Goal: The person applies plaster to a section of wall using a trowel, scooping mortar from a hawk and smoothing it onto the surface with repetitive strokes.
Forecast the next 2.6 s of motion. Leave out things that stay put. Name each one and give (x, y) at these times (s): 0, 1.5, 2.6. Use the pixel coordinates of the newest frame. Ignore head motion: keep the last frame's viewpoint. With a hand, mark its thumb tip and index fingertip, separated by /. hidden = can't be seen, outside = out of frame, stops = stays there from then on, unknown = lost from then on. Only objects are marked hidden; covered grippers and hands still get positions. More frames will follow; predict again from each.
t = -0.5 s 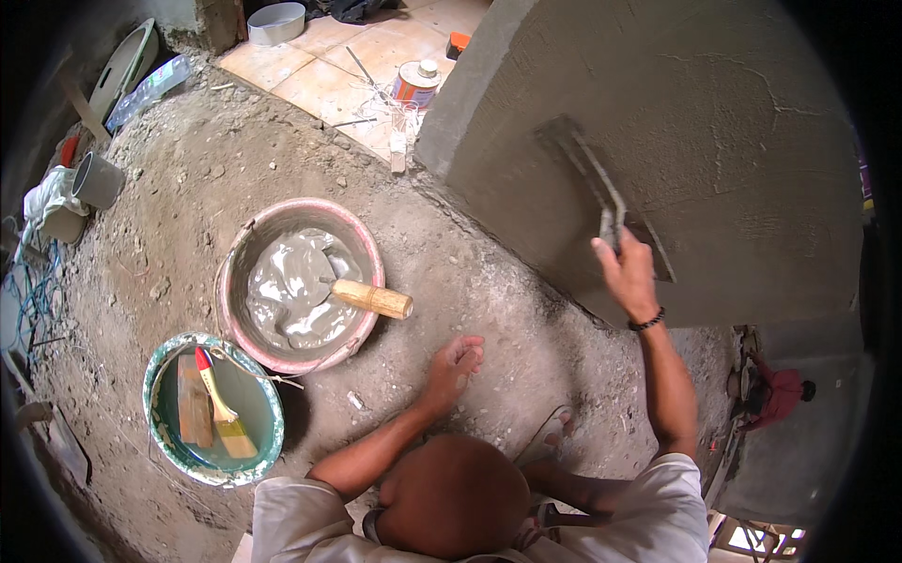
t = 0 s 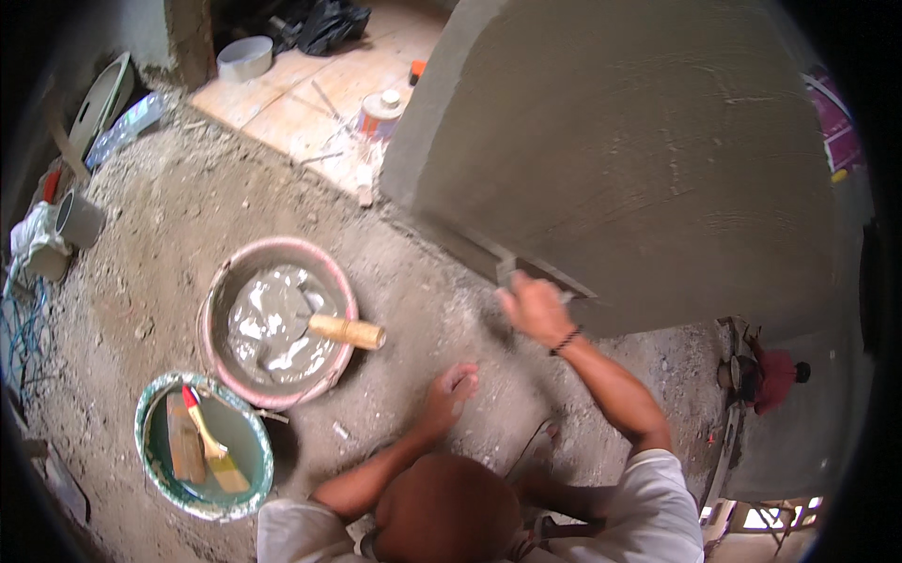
steel plastering trowel: (510, 267) (526, 301) (639, 312)
left hand: (473, 377)/(475, 369) (451, 394)/(452, 391) (475, 351)/(475, 339)
right hand: (501, 294)/(519, 290) (519, 322)/(530, 318) (633, 347)/(642, 343)

